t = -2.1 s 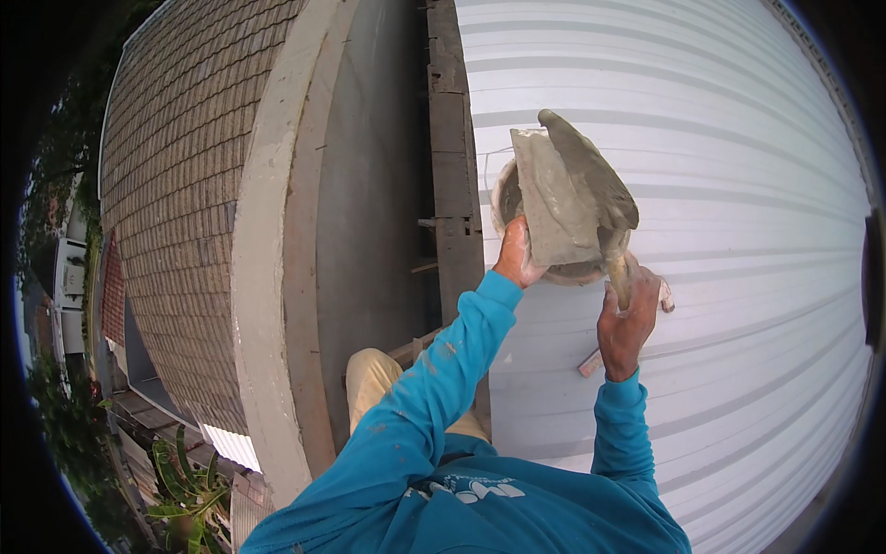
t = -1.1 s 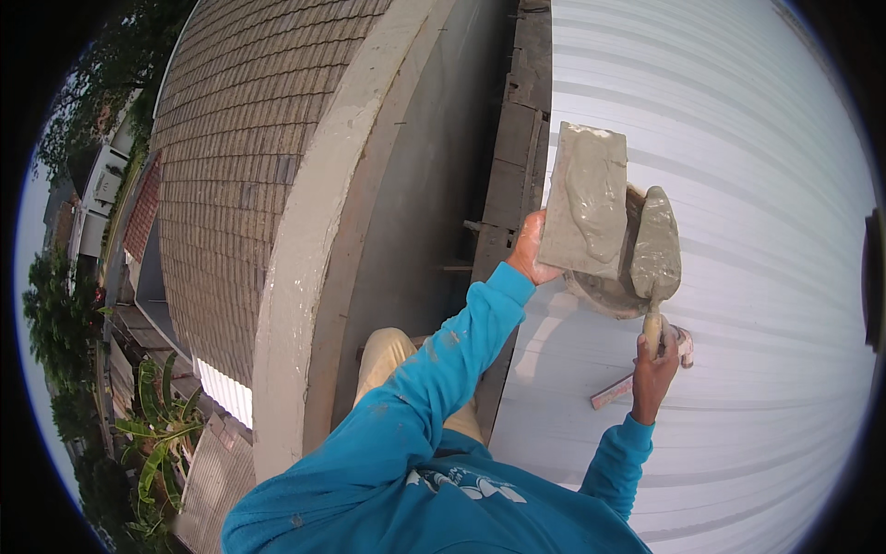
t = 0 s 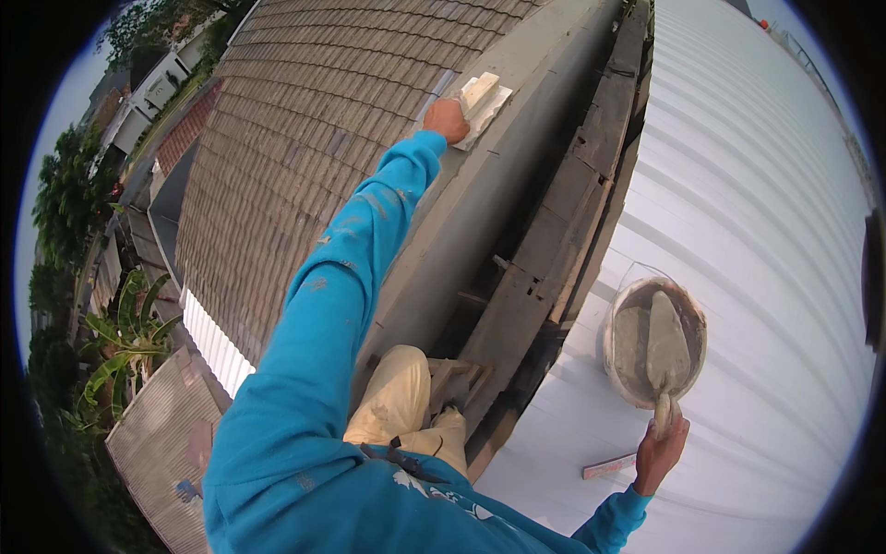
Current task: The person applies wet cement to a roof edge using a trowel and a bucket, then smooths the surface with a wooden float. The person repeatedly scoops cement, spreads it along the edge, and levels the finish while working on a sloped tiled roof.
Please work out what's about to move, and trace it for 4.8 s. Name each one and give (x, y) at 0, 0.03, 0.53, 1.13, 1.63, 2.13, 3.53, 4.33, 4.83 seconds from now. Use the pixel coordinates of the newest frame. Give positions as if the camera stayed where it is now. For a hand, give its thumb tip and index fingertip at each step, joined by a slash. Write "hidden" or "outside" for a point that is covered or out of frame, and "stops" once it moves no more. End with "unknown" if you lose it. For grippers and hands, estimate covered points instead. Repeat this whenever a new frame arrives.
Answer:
wooden plastering float: (475, 107) (470, 107) (470, 110) (470, 110) (470, 107) (493, 80) (464, 94) (450, 117) (389, 184)
pointed trowel with wooden handle: (667, 360) (665, 360) (647, 360) stops
left hand: (461, 119)/(452, 97) (459, 121)/(450, 97) (351, 151)/(336, 116) (305, 380)/(253, 323) (334, 399)/(266, 336) (334, 401)/(270, 339) (336, 402)/(273, 333) (337, 396)/(271, 326) (304, 424)/(230, 373)
right hand: (654, 425)/(674, 400) (656, 425)/(675, 399) (669, 394)/(679, 372) (648, 279)/(660, 258) (449, 105)/(498, 100) (491, 84)/(510, 85) (493, 106)/(498, 85) (479, 125)/(481, 104) (431, 178)/(430, 150)

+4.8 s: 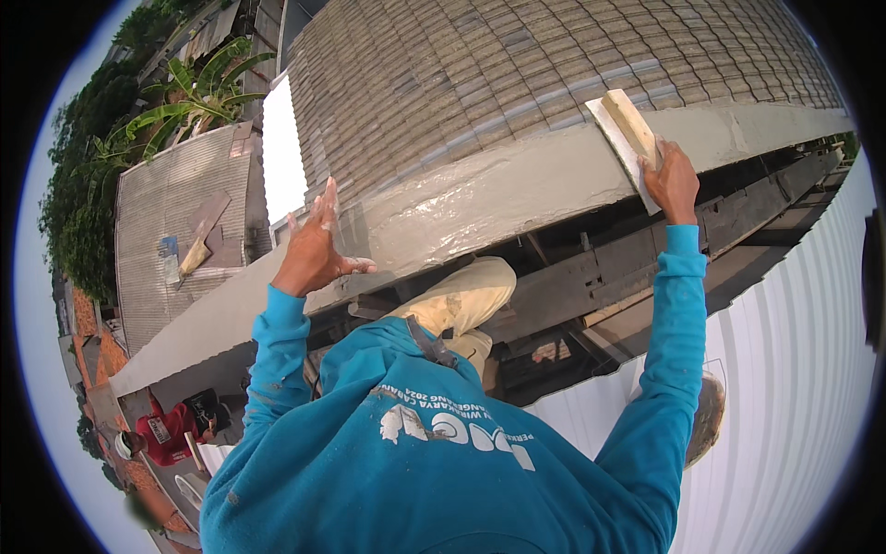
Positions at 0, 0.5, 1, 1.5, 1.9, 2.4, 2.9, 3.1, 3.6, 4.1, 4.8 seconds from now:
wooden plastering float: (629, 140) (690, 125) hidden hidden hidden hidden hidden (692, 150) stops
left hand: (372, 276)/(328, 179) (299, 336)/(255, 259) (266, 319)/(247, 247) (261, 309)/(250, 231) (260, 318)/(250, 237) (257, 314)/(251, 237) (258, 316)/(245, 248) (271, 322)/(234, 277) (401, 421)/(369, 403) (431, 432)/(407, 414) (434, 428)/(413, 411)
right hand: (645, 159)/(659, 138) (695, 139)/(708, 135) (687, 234)/(706, 231) (597, 385)/(624, 377) (589, 382)/(617, 377) (591, 382)/(618, 379) (596, 382)/(622, 376) (598, 379)/(623, 374) (598, 375)/(629, 369) (600, 461)/(599, 462) (633, 424)/(633, 425)

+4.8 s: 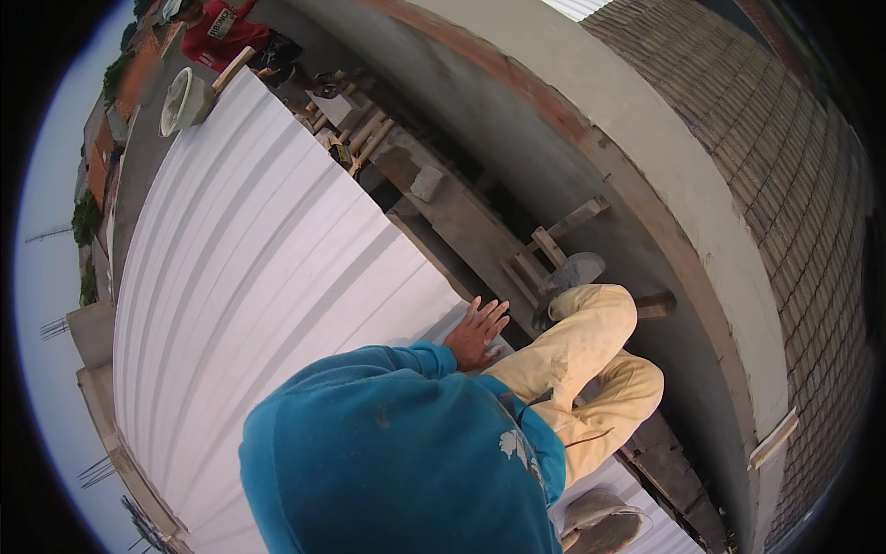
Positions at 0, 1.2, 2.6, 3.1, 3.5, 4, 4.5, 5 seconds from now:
wooden plastering float: (774, 439) (774, 439) (774, 439) (774, 439) (774, 439) (772, 431) (770, 416) (763, 348)
small dark brush: hidden (675, 467) (309, 173) (309, 173) hidden hidden hidden hidden
left hand: (502, 349)/(508, 318) (508, 351)/(511, 320) (530, 293)/(528, 269) (625, 270)/(632, 240) (629, 244)/(613, 208) (634, 225)/(617, 189) (623, 225)/(613, 191) (527, 257)/(526, 227)
right hand: (591, 504)/(585, 503) (678, 501)/(672, 494) (677, 450)/(681, 438) (680, 466)/(687, 457) (716, 491)/(722, 490) (768, 432)/(768, 445) (767, 418)/(771, 422) (761, 355)/(771, 362)

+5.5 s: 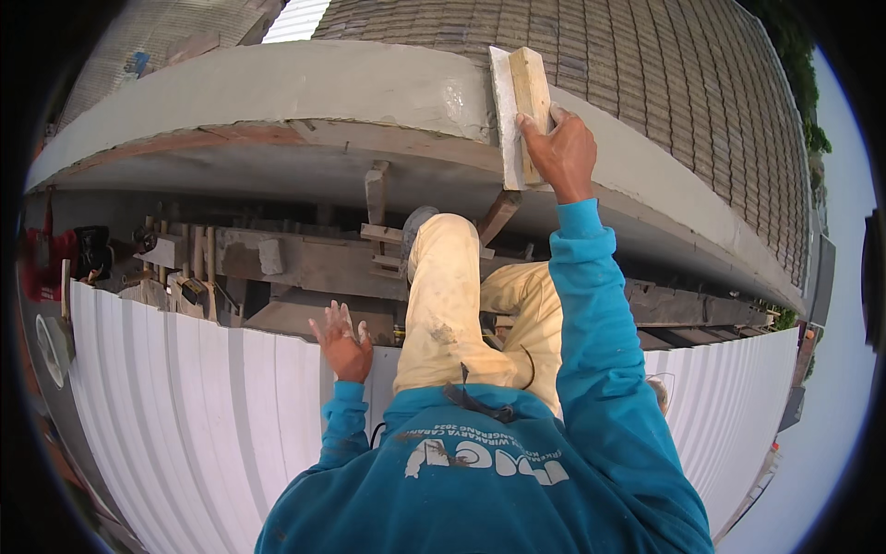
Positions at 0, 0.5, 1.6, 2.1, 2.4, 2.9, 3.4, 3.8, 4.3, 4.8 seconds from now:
wooden plastering float: (522, 115) (450, 93) (582, 123) (685, 184) (716, 216) (729, 229) (721, 218) (673, 186) (503, 116) (415, 59)
left hand: (360, 327)/(343, 306) (361, 326)/(350, 305) (358, 322)/(347, 304) (352, 185)/(334, 174) (358, 162)/(340, 151) (338, 161)/(337, 158) (351, 158)/(346, 152) (392, 168)/(378, 146) (401, 219)/(368, 196) (449, 237)/(416, 200)
right hand: (521, 122)/(550, 113) (451, 99)/(488, 88) (576, 133)/(598, 126) (676, 193)/(691, 190) (712, 224)/(723, 221) (729, 238)/(743, 233) (721, 223)/(732, 217) (674, 192)/(687, 184) (509, 125)/(532, 97) (449, 45)/(410, 22)

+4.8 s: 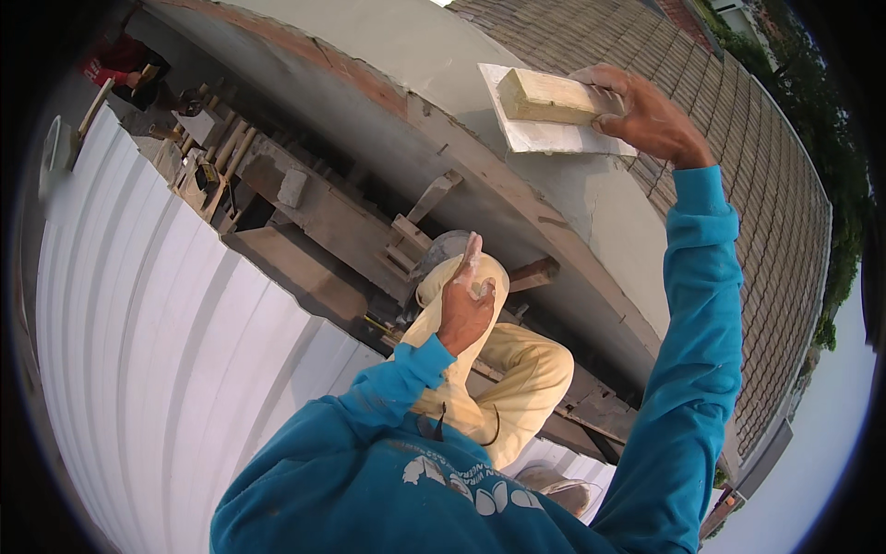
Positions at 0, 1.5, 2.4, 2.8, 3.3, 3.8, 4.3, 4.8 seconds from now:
wooden plastering float: (556, 109) (602, 216) (613, 198) (575, 175) (620, 193) (556, 131) (618, 195) (406, 6)
left hand: (487, 284)/(477, 235) (514, 298)/(505, 252) (524, 293)/(517, 252) (524, 291)/(514, 249) (518, 284)/(512, 249) (550, 224)/(537, 154) (601, 220)/(599, 182) (418, 13)/(379, 4)
right hand: (599, 121)/(578, 75) (635, 218)/(601, 196) (629, 223)/(640, 188) (576, 187)/(604, 178) (619, 191)/(633, 199) (549, 119)/(586, 139) (620, 328)/(630, 319) (601, 349)/(616, 343)

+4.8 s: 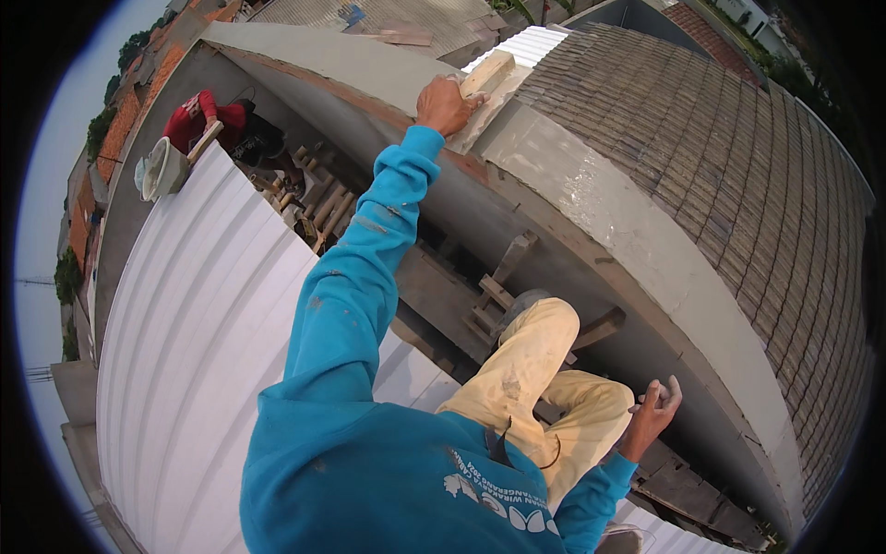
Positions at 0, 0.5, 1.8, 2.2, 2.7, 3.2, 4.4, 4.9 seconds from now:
wooden plastering float: (479, 94) (492, 120) (684, 280) (624, 217) (688, 277) (576, 174) (647, 234) (515, 109)
left hand: (489, 99)/(459, 92) (497, 121)/(469, 116) (685, 289)/(665, 272) (631, 224)/(609, 210) (688, 281)/(666, 271) (588, 177)/(553, 170) (653, 244)/(633, 225) (521, 114)/(493, 103)
right hand: (656, 381)/(672, 377) (642, 383)/(654, 376) (662, 403)/(671, 395) (656, 411)/(665, 404) (665, 412)/(675, 405) (653, 400)/(656, 391) (656, 401)/(665, 393) (651, 403)/(660, 398)

